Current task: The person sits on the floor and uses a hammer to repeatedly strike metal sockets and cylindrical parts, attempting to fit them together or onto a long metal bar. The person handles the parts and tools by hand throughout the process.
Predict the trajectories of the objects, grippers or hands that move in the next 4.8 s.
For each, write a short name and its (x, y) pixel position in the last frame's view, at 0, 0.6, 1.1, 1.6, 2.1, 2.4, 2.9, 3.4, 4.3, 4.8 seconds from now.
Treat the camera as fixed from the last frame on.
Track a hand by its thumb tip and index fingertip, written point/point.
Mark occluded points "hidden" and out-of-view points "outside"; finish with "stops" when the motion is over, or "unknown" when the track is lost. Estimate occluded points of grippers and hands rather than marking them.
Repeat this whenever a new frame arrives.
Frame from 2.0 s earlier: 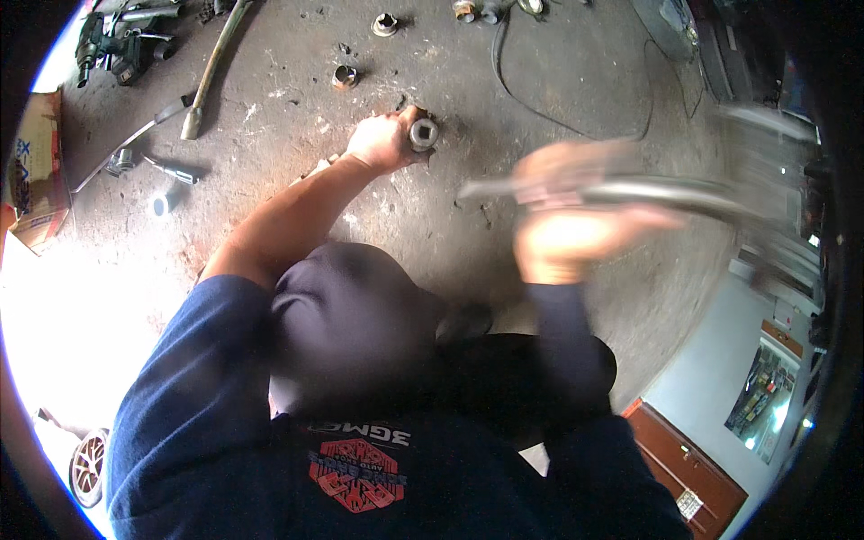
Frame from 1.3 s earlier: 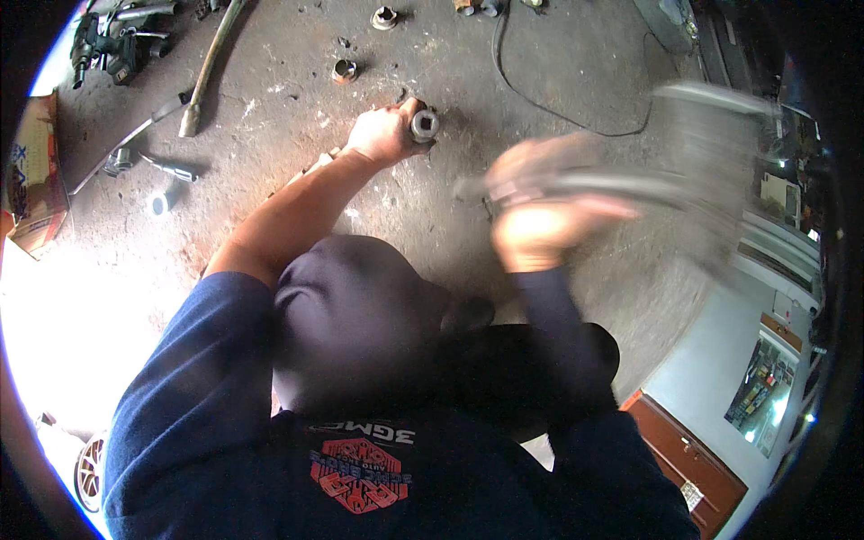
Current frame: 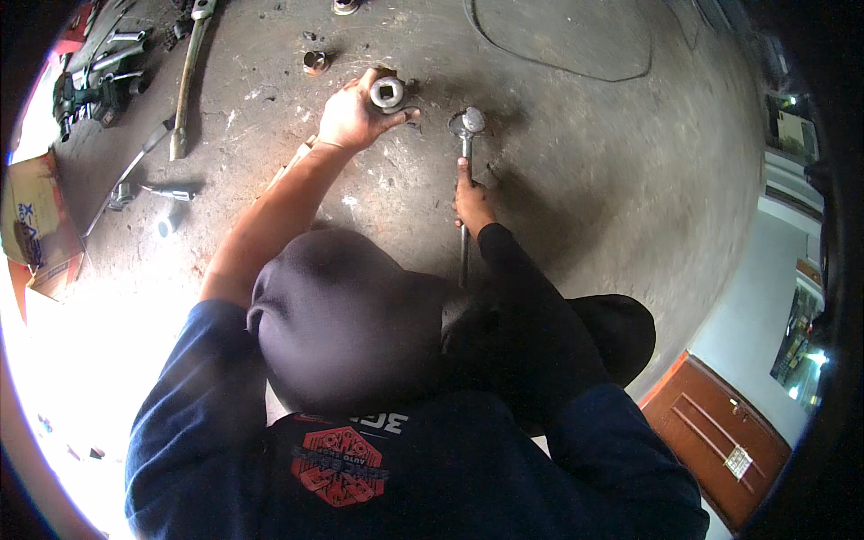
steel hammer with long metal handle: (466, 159) (471, 129) (451, 125) (670, 49) (468, 133) (457, 159) (453, 167) stops
large steel socket with square drive hole: (387, 93) (400, 103) (403, 107) (405, 104) (325, 67) (233, 157) (250, 187) (253, 184) (246, 183) (243, 183)
black rubber bushing: hidden hidden hidden hidden (391, 96) (391, 96) (397, 98) (396, 100) (391, 94) (485, 92)
left hand: (413, 115)/(387, 78) (415, 116)/(391, 82) (418, 118)/(396, 81) (417, 121)/(395, 84) (362, 59)/(341, 55) (262, 145)/(243, 152) (274, 180)/(241, 188) (275, 180)/(243, 192) (269, 178)/(238, 190) (269, 178)/(236, 188)
right hand: (459, 158)/(460, 197) (475, 136)/(473, 179) (446, 128)/(450, 169) (723, 100)/(597, 57) (462, 142)/(473, 174) (456, 164)/(476, 170) (402, 111)/(389, 80) (400, 113)/(383, 74) (387, 107)/(396, 103) (473, 82)/(499, 83)

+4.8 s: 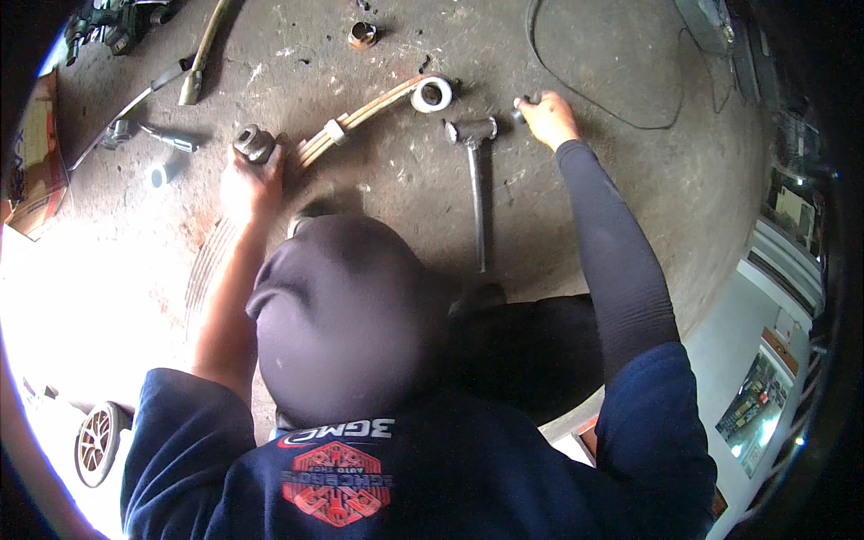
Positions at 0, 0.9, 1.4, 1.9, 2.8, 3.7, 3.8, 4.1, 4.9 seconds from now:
large steel socket with square drive hole: (252, 143) (253, 147) (383, 173) (343, 171) (343, 171) (343, 171) (343, 171) (343, 171) (372, 174)
long curved rusty leaf spring: (232, 219) (232, 219) (232, 219) (249, 203) (223, 223) (227, 250) (229, 246) (227, 215) (280, 177)
silver metal sleeve ring: (432, 94) (432, 93) (431, 94) (428, 96) (421, 68) (423, 92) (424, 92) (400, 74) (320, 62)
black rubber bushing: (522, 109) (487, 95) (468, 88) stops
left hand: (283, 145)/(243, 147) (279, 141)/(258, 135) (384, 198)/(379, 144) (271, 212)/(248, 193) (251, 238)/(234, 200) (268, 243)/(263, 187) (268, 243)/(265, 188) (263, 219)/(268, 177) (331, 80)/(326, 45)
right hand: (514, 97)/(536, 104) (434, 105)/(437, 75) (384, 201)/(396, 155) (423, 117)/(436, 62) (428, 110)/(439, 61) (395, 71)/(432, 93) (399, 73)/(431, 90) (412, 45)/(433, 73) (363, 191)/(388, 163)

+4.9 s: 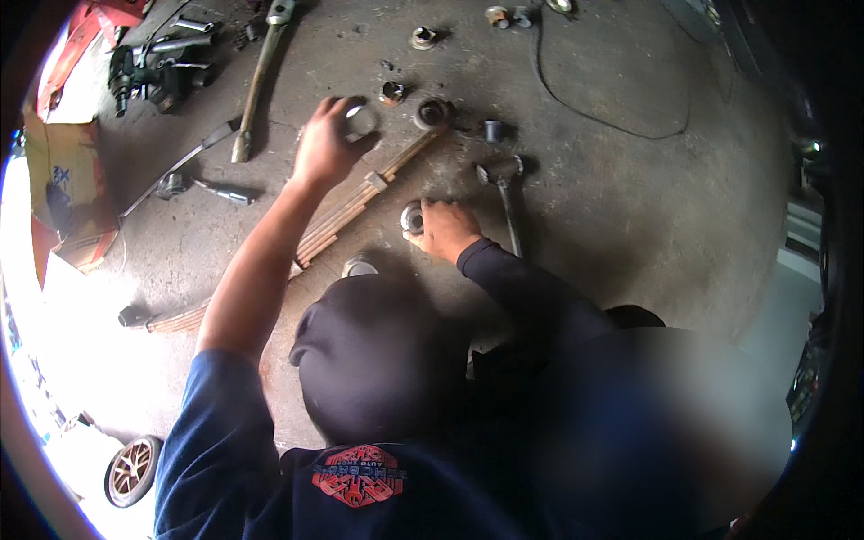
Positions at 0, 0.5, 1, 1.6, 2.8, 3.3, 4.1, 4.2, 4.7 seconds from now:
steel hammer with long metal handle: (508, 202) (508, 202) (508, 202) (508, 202) (508, 202) (508, 206) (471, 121) (486, 105) (569, 64)
large steel socket with square drive hole: (416, 219) (445, 216) (445, 216) (445, 216) (442, 106) (446, 106) (427, 101) (435, 106) (440, 100)
silver metal sleeve ring: (358, 121) (438, 111) (433, 112) (422, 123) hidden hidden hidden hidden hidden
black rubber bushing: (494, 131) (490, 133) (479, 95) (442, 109) hidden hidden hidden hidden hidden
left hand: (370, 137)/(361, 106) (446, 124)/(440, 96) (445, 129)/(433, 90) (432, 133)/(427, 89) (447, 131)/(430, 79) (454, 133)/(445, 91) (454, 129)/(439, 85) stops
right hand: (409, 236)/(429, 209) (474, 143)/(504, 129) (462, 108)/(478, 90) (430, 122)/(451, 93) (438, 127)/(457, 84) (500, 214)/(515, 213) (464, 132)/(479, 151) (481, 127)/(490, 144) (541, 98)/(521, 110)

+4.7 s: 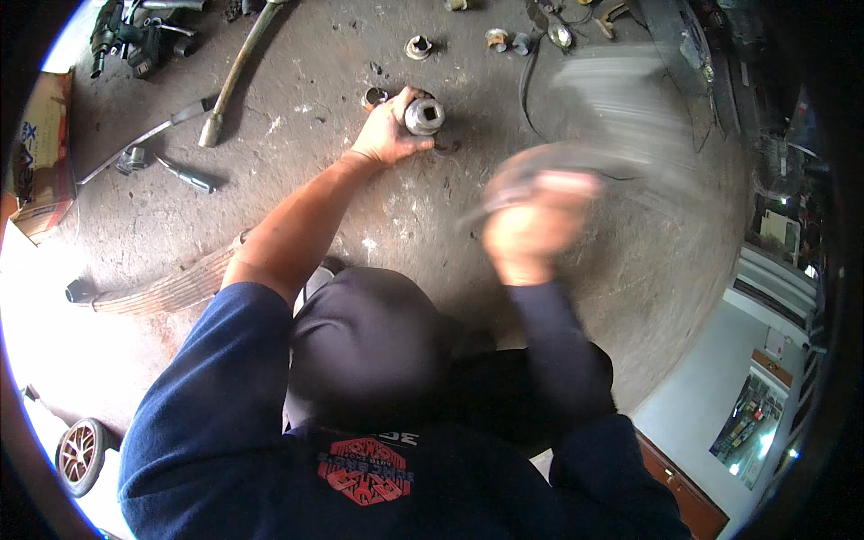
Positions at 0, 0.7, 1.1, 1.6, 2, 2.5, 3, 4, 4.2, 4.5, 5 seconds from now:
steel hammer with long metal handle: (594, 155) (727, 178) (684, 95) (476, 172) (494, 228) (483, 229) (449, 234) (449, 234) (449, 234) (449, 234) (438, 237)
large steel socket with square drive hole: (424, 116) (425, 120) (423, 122) (424, 129) (418, 89) (399, 82) (327, 161) (345, 166) (343, 167) (339, 164) (368, 126)
left hand: (428, 142)/(421, 98) (429, 151)/(423, 107) (428, 150)/(421, 102) (426, 160)/(428, 109) (445, 113)/(421, 82) (423, 103)/(394, 76) (347, 176)/(315, 149) (364, 188)/(329, 152) (362, 189)/(328, 153) (357, 184)/(324, 153) (388, 144)/(370, 118)
right hand: (540, 153)/(514, 155) (620, 133)/(582, 126) (661, 94)/(625, 103) (466, 174)/(471, 200) (480, 214)/(478, 237) (465, 228)/(467, 245) (415, 147)/(438, 115) (422, 154)/(456, 115) (413, 161)/(452, 120) (401, 152)/(439, 112) (423, 254)/(455, 245)

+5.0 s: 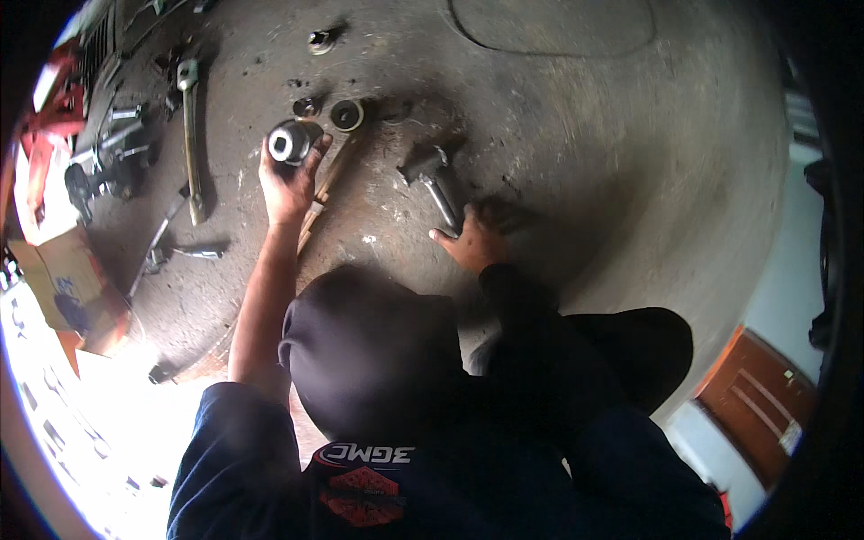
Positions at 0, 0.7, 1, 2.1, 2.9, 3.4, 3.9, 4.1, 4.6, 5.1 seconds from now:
steel hammer with long metal handle: (441, 202) (439, 202) (432, 152) (344, 126) hidden (370, 107) (372, 138) hidden (390, 111) hidden
large steel socket with square drive hole: (290, 142) (321, 110) (341, 111) (363, 100) stops
left hand: (326, 144)/(302, 130) (353, 121)/(333, 98) (368, 123)/(339, 98) (382, 119)/(348, 89) (381, 118)/(351, 90) (382, 122)/(345, 86) (381, 120)/(352, 87) stops
right hand: (438, 226)/(472, 202) (439, 227)/(453, 211) (440, 182)/(456, 194) (376, 97)/(412, 132) unknown

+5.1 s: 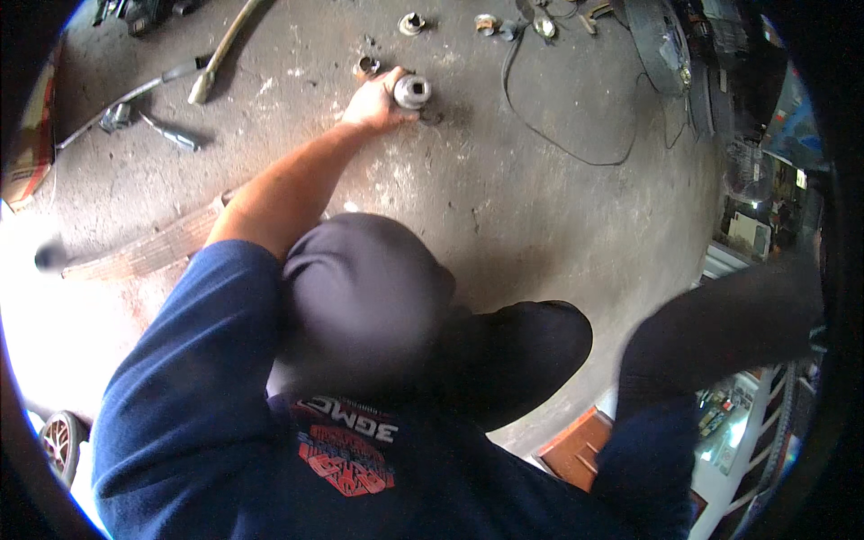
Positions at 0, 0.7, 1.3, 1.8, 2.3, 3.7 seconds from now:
steel hammer with long metal handle: hidden hidden (788, 188) (463, 140) (454, 188) (745, 154)
left hand: (412, 116)/(408, 80) (413, 123)/(409, 86) (411, 125)/(409, 85) (413, 121)/(406, 77) (453, 3)/outside (412, 116)/(410, 80)

